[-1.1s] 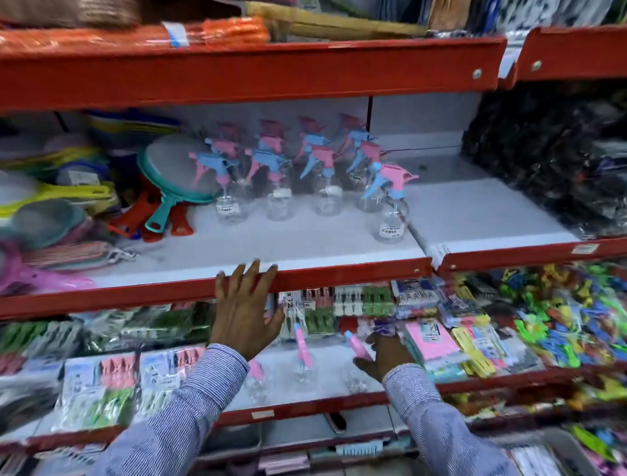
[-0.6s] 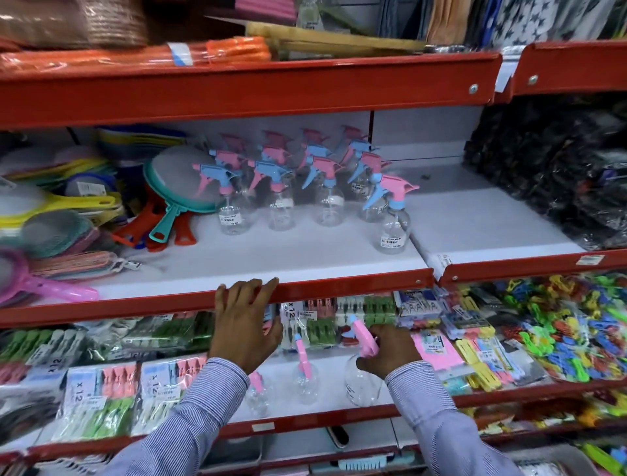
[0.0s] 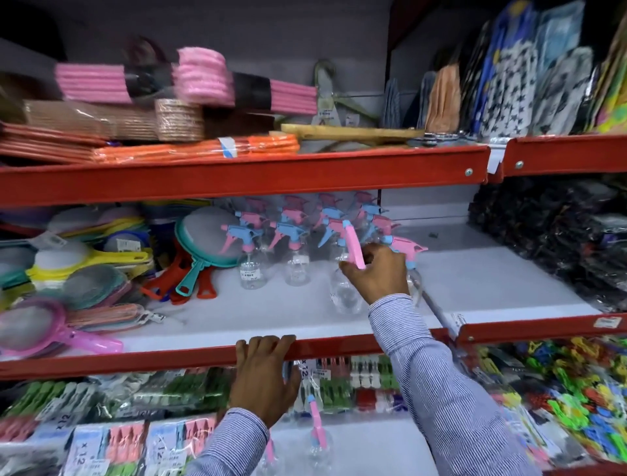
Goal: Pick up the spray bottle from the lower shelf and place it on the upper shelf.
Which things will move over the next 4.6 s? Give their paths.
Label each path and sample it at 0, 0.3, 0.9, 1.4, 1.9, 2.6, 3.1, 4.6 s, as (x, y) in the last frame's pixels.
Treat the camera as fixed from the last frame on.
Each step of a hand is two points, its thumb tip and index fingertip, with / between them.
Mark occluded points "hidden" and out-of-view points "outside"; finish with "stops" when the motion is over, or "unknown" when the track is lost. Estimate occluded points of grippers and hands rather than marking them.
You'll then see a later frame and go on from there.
clear spray bottle with pink head: (318, 437) (318, 437) (318, 437) (318, 437) (318, 437) (318, 423) (290, 289) (292, 284)
left hand: (297, 368)/(292, 340) (295, 367)/(292, 340) (294, 364)/(292, 337) (297, 367)/(294, 338) (252, 372)/(245, 338) (246, 373)/(245, 342) (247, 371)/(246, 342) (191, 382)/(199, 345)
right hand: (342, 264)/(351, 260) (339, 268)/(350, 266) (338, 265)/(361, 253) (347, 269)/(376, 254) (338, 361)/(346, 358) (313, 421)/(327, 403) (284, 284)/(303, 280) (249, 430)/(274, 400)

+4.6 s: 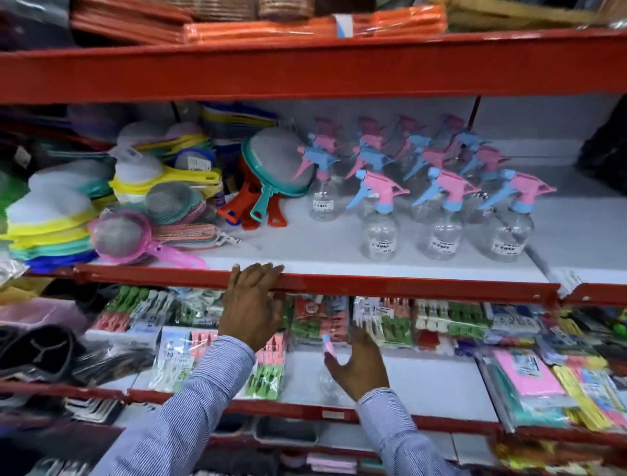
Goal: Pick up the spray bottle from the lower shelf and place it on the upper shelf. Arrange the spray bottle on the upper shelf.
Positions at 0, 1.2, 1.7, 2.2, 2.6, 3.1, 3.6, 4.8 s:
clear spray bottle with pink head: (330, 373) (317, 217) (316, 216) (311, 216) (318, 217) stops
left hand: (274, 304)/(280, 271) (258, 313)/(280, 274) (263, 312)/(281, 276) (262, 302)/(278, 266) (312, 251)/(306, 225) (313, 242)/(305, 222) (370, 254)/(357, 229) (445, 259)/(422, 226)
right hand: (325, 353)/(346, 330) (307, 208)/(324, 199) (317, 205)/(335, 170) (324, 214)/(336, 185) (327, 245)/(337, 232) (326, 245)/(338, 232) (400, 252)/(411, 234) (468, 248)/(471, 231)

